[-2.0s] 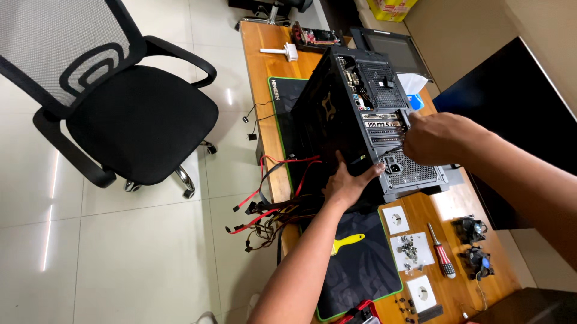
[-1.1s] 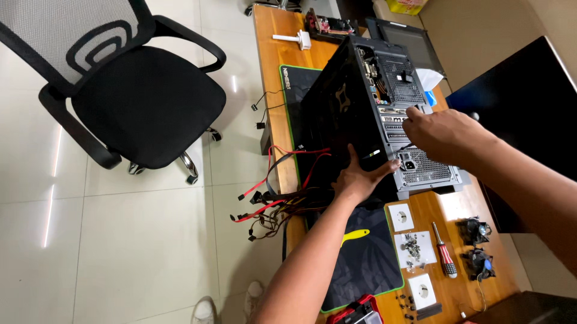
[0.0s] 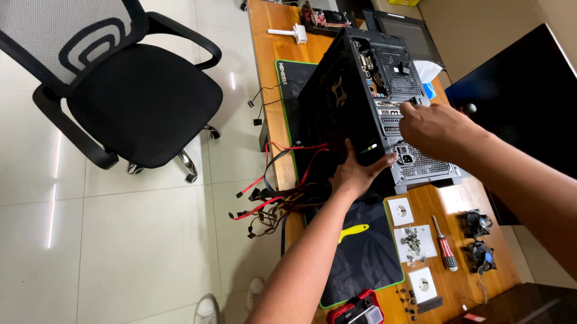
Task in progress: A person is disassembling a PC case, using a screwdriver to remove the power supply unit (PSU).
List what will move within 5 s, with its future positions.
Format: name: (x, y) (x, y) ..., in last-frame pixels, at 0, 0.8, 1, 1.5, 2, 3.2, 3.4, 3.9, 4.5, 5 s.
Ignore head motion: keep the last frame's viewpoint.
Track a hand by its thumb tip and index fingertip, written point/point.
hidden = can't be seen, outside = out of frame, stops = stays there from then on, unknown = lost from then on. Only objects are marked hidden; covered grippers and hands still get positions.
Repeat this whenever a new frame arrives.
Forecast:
right hand: (411, 135)/(420, 130) (420, 136)/(429, 140) (424, 138)/(427, 134) (424, 137)/(429, 144) (414, 135)/(416, 140) (407, 135)/(410, 144) (418, 134)/(418, 141) (426, 144)/(432, 136) (410, 129)/(421, 135) (399, 134)/(415, 138)

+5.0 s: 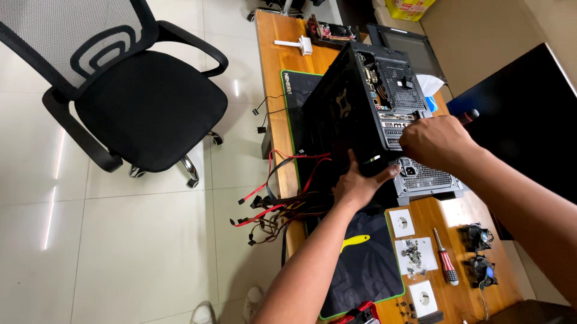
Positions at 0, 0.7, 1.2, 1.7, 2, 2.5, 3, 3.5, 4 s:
red and black precision screwdriver: (438, 134) (436, 134) (440, 137) (436, 132) (442, 141) (476, 182) (478, 142) (456, 150) (451, 150)
right hand: (401, 146)/(417, 151) (414, 147)/(411, 153) (417, 147)/(411, 152) (409, 146)/(408, 155) (411, 144)/(413, 144) (476, 188)/(476, 149) (487, 157)/(488, 141) (472, 145)/(469, 149) (462, 146)/(463, 148)

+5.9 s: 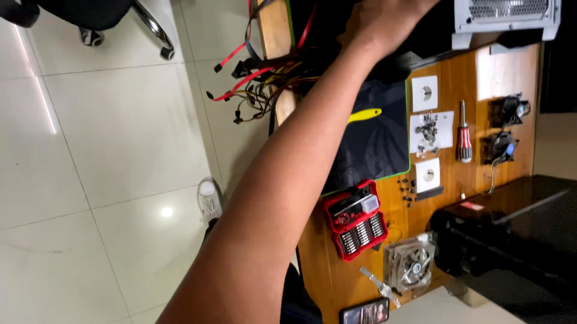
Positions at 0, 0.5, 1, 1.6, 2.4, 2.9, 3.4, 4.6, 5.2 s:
red and black precision screwdriver: hidden hidden outside outside outside outside outside (367, 151) (394, 138)
left hand: outside outside outside outside outside outside outside (391, 6)/(383, 5) (396, 14)/(354, 12)

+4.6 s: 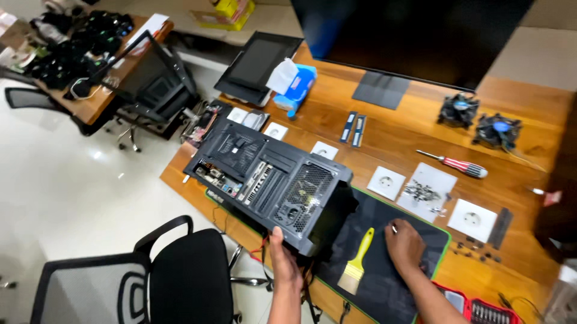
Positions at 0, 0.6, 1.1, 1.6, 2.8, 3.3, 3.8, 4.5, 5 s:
red and black precision screwdriver: (401, 241) (398, 222) (372, 273) (291, 306) (379, 274) (404, 241) (404, 241) (390, 248) (374, 271)
left hand: (276, 230)/(281, 217) (279, 232)/(278, 229) (294, 216)/(282, 215) (287, 220)/(273, 215) (292, 217)/(277, 215) (283, 221)/(270, 218) (271, 224)/(267, 222) (275, 223)/(269, 222) (277, 221)/(268, 217)
right hand: (390, 227)/(390, 227) (386, 217)/(387, 215) (360, 261)/(363, 263) (284, 302)/(284, 296) (378, 280)/(385, 273) (464, 251)/(470, 248) (459, 240)/(464, 245) (370, 244)/(367, 250) (312, 266)/(304, 259)

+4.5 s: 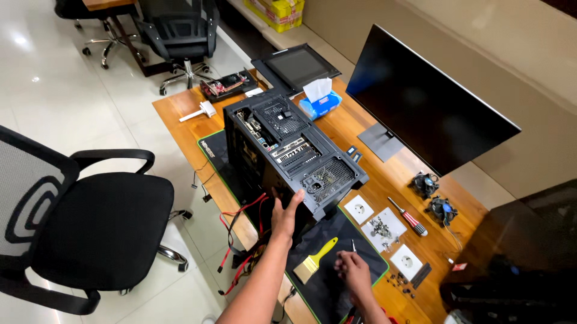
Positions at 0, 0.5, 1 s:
right hand: (342, 251)/(336, 255) (300, 245)/(290, 238) (303, 229)/(287, 219)

